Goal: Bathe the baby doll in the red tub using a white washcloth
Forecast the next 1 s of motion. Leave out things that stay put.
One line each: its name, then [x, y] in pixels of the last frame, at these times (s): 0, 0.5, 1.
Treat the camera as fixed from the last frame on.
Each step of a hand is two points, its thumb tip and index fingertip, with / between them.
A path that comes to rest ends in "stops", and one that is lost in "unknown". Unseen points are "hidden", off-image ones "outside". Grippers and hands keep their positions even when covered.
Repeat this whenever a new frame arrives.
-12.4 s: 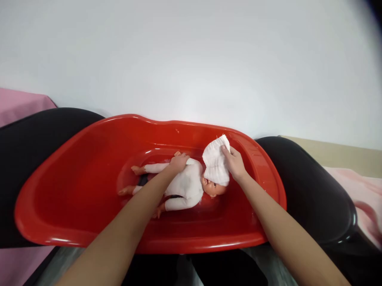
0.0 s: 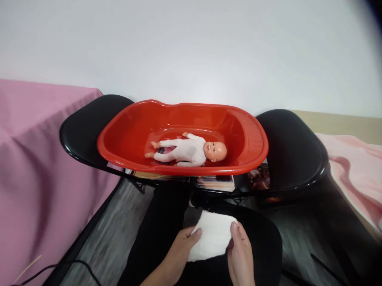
left hand: [203, 226]/[209, 236] [205, 233]/[207, 224] unknown
right hand: [231, 223]/[223, 222] [219, 227]/[212, 221] [212, 239]/[217, 218]

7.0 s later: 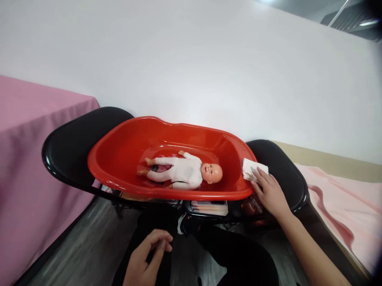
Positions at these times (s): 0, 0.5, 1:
left hand: [165, 240]/[170, 242] [159, 195]/[163, 195] [170, 195]/[174, 198]
right hand: [252, 182]/[250, 173] [239, 172]/[239, 164] [239, 164]/[246, 159]

